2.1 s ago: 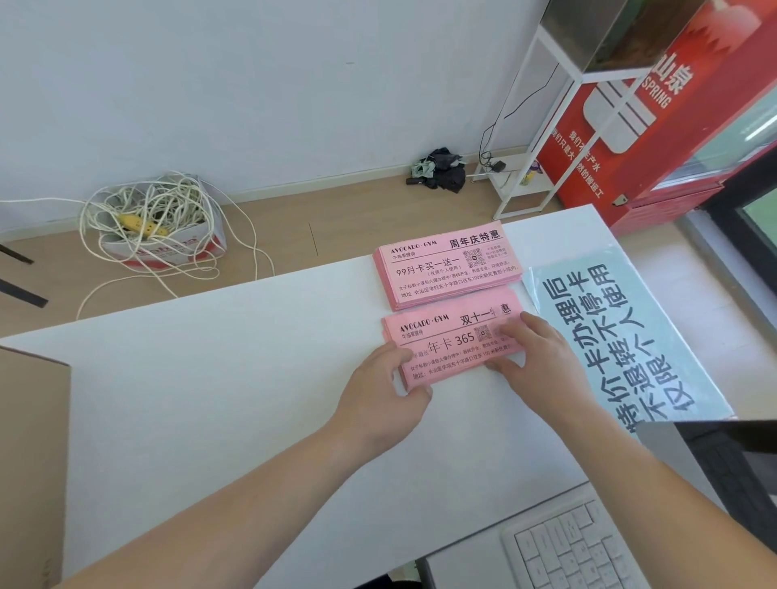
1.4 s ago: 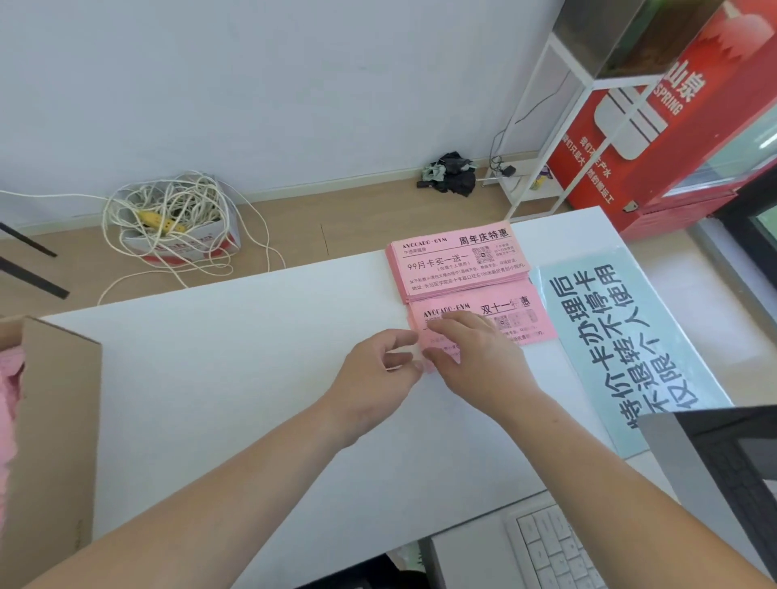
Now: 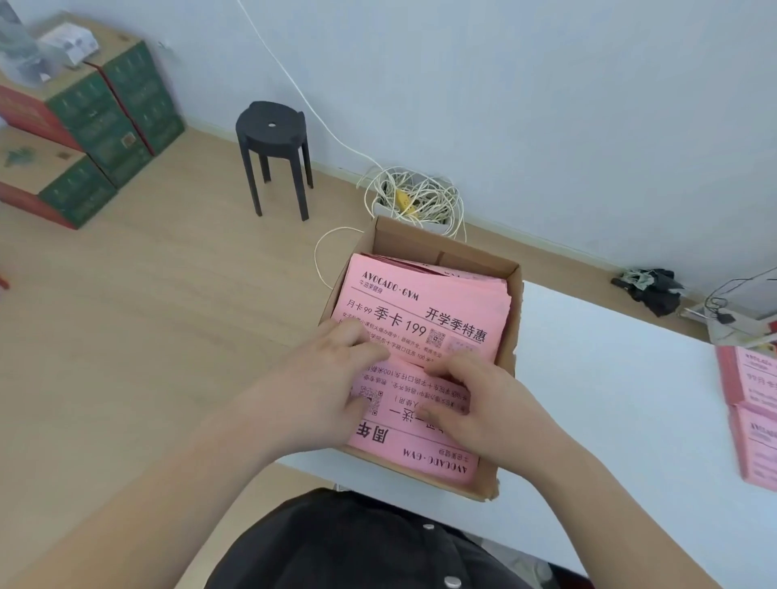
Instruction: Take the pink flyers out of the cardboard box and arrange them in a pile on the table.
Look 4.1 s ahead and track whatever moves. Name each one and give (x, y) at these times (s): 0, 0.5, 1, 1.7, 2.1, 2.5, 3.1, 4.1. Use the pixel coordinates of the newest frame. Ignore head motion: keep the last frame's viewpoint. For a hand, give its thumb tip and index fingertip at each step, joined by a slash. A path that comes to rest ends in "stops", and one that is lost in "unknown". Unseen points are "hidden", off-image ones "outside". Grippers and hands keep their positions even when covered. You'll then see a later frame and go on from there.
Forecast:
bunch of pink 199 season-card flyers: (419, 317) (419, 318) (414, 319) (411, 342) (408, 323) (403, 355) (413, 320) (405, 321)
left hand: (366, 389)/(391, 348) (353, 363)/(388, 343) (343, 351)/(368, 338) (357, 334)/(370, 338) (349, 319)/(371, 282) (334, 363)/(353, 360) (362, 289)/(368, 280) (347, 291)/(361, 275)
right hand: (418, 405)/(423, 368) (431, 347)/(429, 329) (430, 321)/(447, 287) (446, 349)/(445, 330) (436, 339)/(439, 289) (454, 361)/(442, 349) (437, 314)/(442, 299) (441, 319)/(437, 322)

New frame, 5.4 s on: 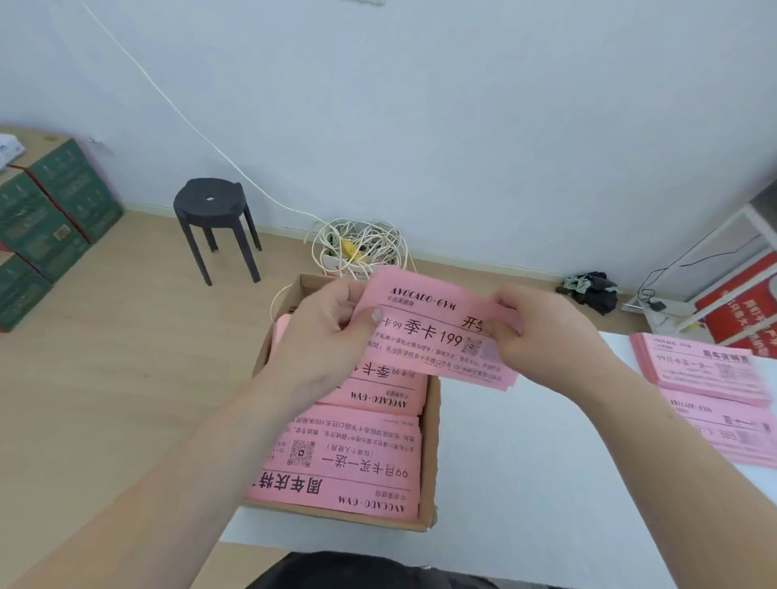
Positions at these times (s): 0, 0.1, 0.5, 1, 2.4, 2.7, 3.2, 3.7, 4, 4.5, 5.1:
bunch of pink 199 season-card flyers: (437, 330) (474, 337) (544, 402) (538, 396) (638, 490) (647, 464) (638, 458) (690, 508) (698, 507) (698, 514) (700, 515)
left hand: (379, 307)/(385, 301) (427, 321)/(434, 310) (514, 395)/(530, 400) (506, 401)/(523, 402) (627, 469)/(653, 454) (638, 453)/(664, 444) (622, 452)/(649, 433) (680, 482)/(670, 453) (703, 525)/(675, 441) (713, 533)/(696, 457) (704, 528)/(692, 488)
right hand: (500, 324)/(491, 321) (539, 340)/(531, 341) (620, 408)/(621, 411) (627, 416)/(625, 412) (754, 504)/(756, 485) (767, 499)/(776, 484) (745, 490)/(739, 469) outside (762, 537)/outside (754, 551)/(765, 459) (764, 557)/outside

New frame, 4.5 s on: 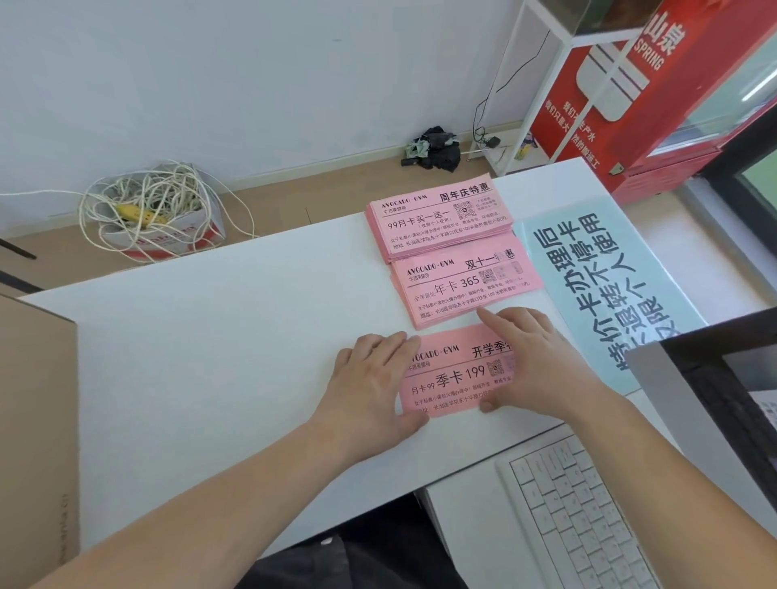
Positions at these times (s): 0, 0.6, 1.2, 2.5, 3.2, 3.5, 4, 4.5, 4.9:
bunch of pink 199 season-card flyers: (465, 368) (467, 368) (476, 349) (488, 345) (502, 336) stops
bunch of pink 199 season-card flyers: outside outside outside outside outside outside outside (2, 425) outside
left hand: (430, 408)/(415, 331) (411, 413)/(408, 370) (422, 401)/(425, 359) (426, 376)/(428, 345) (238, 357)/(250, 329) (39, 403)/(48, 364) outside outside outside
right hand: (474, 402)/(484, 298) (489, 399)/(513, 329) (497, 380)/(512, 319) (510, 350)/(507, 325) (270, 341)/(271, 344) (106, 363)/(114, 350) outside outside outside

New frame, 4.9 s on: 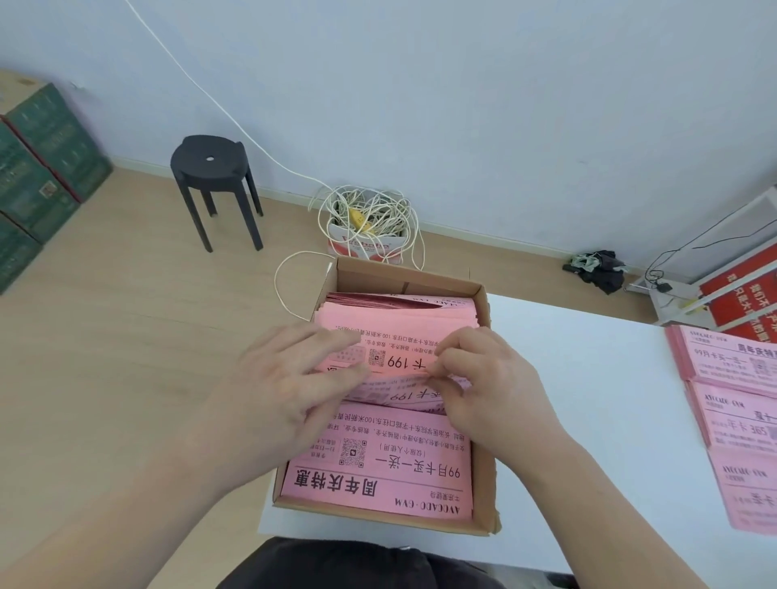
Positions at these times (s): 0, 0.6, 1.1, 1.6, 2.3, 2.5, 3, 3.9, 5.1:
bunch of pink 199 season-card flyers: (395, 378) (392, 378) (392, 360) (387, 399) (392, 366) (390, 368) (383, 376) (385, 380) (464, 318)
left hand: (339, 389)/(359, 373) (336, 392)/(336, 397) (333, 369)/(346, 341) (311, 416)/(334, 420) (336, 370)/(336, 358) (330, 381)/(336, 360) (323, 389)/(337, 377) (351, 406)/(354, 372) (436, 283)/(424, 216)
right hand: (433, 380)/(433, 377) (433, 388)/(429, 389) (423, 371)/(417, 333) (429, 401)/(424, 397) (400, 377)/(404, 321) (408, 375)/(400, 340) (398, 392)/(399, 333) (410, 396)/(411, 377) (521, 305)/(515, 303)

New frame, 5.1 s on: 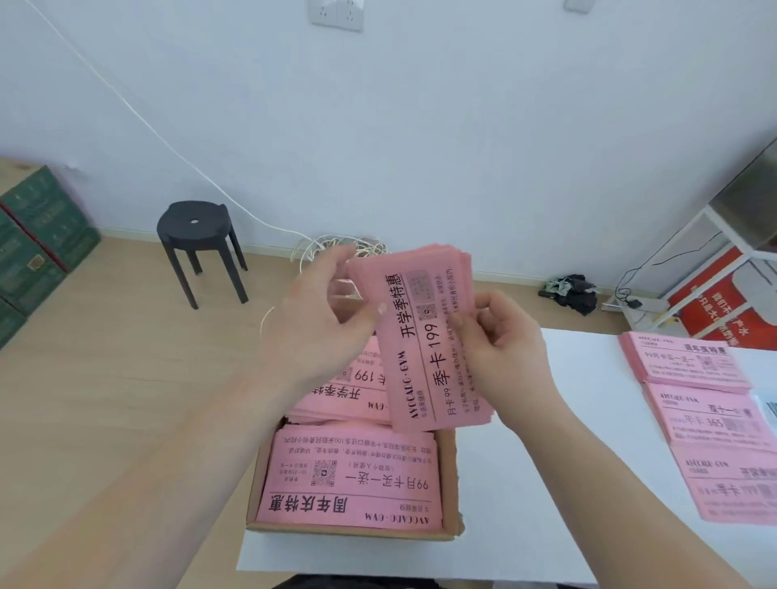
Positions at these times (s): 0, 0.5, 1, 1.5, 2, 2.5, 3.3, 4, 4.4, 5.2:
bunch of pink 199 season-card flyers: (425, 338) (551, 409) (578, 445) (554, 442) (552, 431) (555, 422) (706, 503) (707, 489) (705, 489) (730, 491)
left hand: (382, 302)/(367, 248) (552, 392)/(599, 360) (572, 449)/(591, 435) (534, 446)/(541, 432) (521, 433)/(538, 428) (530, 412)/(556, 382) (697, 467)/(694, 452) (748, 526)/(701, 453) (727, 512)/(702, 454) (693, 474)/(676, 441)
right hand: (458, 315)/(449, 313) (625, 406)/(644, 338) (653, 462)/(659, 443) (645, 463)/(639, 423) (641, 450)/(633, 415) (648, 445)/(644, 402) outside (760, 527)/outside (759, 524)/(776, 455) (718, 493)/(729, 432)

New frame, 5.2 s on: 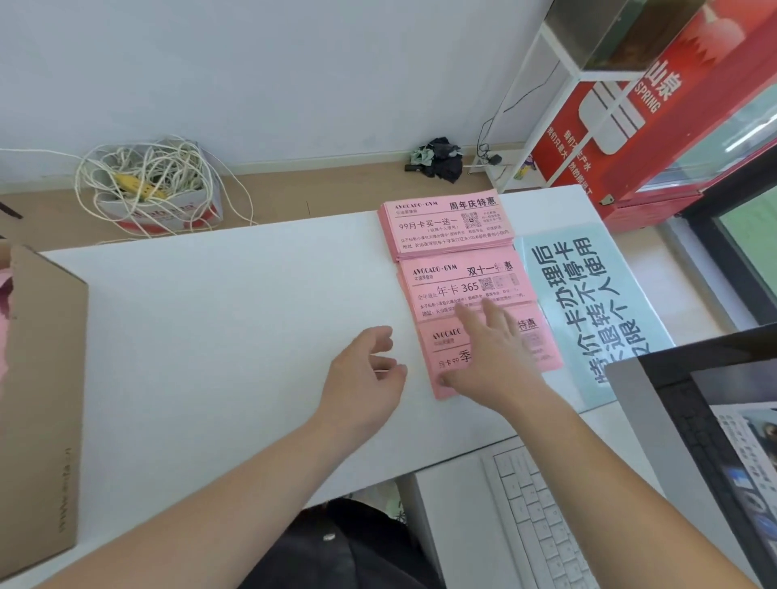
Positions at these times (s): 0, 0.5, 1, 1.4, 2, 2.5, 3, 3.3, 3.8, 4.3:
bunch of pink 99 anniversary flyers: outside outside outside outside outside outside outside outside outside (188, 409)
left hand: (400, 364)/(393, 330) (35, 364)/(38, 327) outside outside outside outside outside outside outside (73, 382)/(32, 304)
right hand: (436, 372)/(459, 300) (106, 321)/(111, 297) outside outside outside outside outside outside outside (205, 349)/(184, 355)

